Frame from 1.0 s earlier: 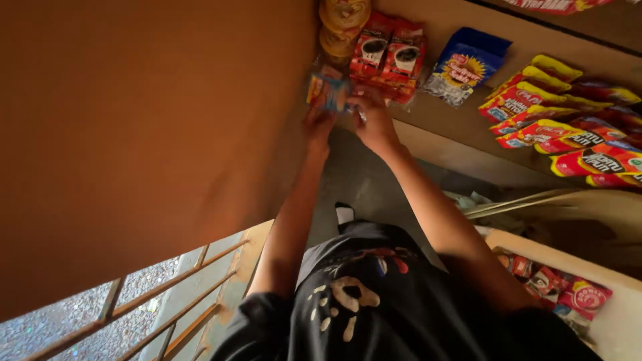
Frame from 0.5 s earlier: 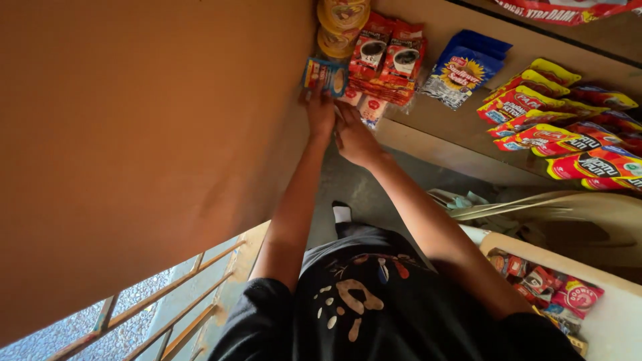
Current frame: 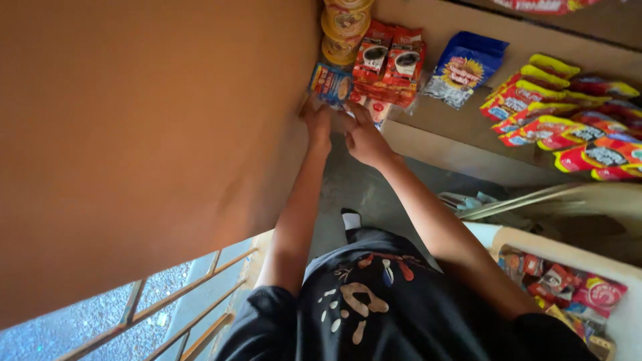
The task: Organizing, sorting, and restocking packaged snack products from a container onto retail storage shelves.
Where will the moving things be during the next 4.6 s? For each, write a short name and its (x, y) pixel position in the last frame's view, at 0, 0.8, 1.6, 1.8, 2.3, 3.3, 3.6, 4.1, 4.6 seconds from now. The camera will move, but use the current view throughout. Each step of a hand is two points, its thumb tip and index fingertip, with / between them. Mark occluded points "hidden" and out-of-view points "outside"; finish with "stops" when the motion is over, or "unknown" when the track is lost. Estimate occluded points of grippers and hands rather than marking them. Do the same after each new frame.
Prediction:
yellow Cheez Whiz sachet: hidden (573, 304) (573, 304) (559, 322) (573, 311) (494, 247) (561, 250) outside outside
left hand: (325, 104)/(318, 88) (418, 188)/(448, 198) (544, 310)/(546, 315) (536, 309)/(530, 309) (554, 313)/(538, 301) (487, 279)/(482, 262) (571, 265)/(563, 245) outside outside
right hand: (349, 136)/(340, 111) (424, 224)/(424, 200) (575, 337)/(570, 324) (567, 337)/(571, 316) (570, 327)/(589, 313) (523, 250)/(548, 234) (614, 281)/outside outside outside

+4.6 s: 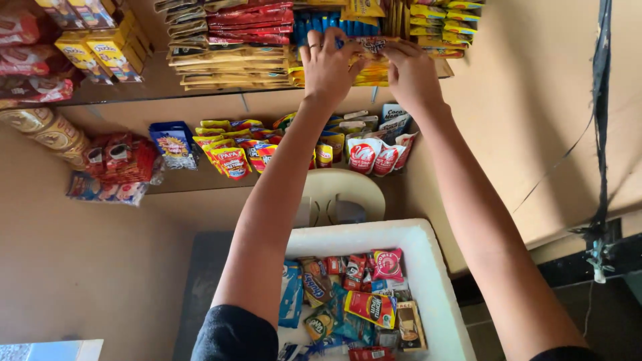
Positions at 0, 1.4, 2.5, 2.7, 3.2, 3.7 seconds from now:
small blue sachet: (83, 187) (83, 187) (106, 199) (100, 215) (138, 230) (223, 238)
left hand: (367, 62)/(359, 48) (152, 259)/(139, 244) (143, 226)/(146, 218) (124, 225)/(135, 214) (150, 230)/(163, 229) (226, 226)/(238, 227)
right hand: (393, 60)/(383, 50) (149, 259)/(123, 247) (132, 220)/(122, 207) (122, 231)/(111, 218) (159, 231)/(163, 224) (247, 237)/(250, 225)

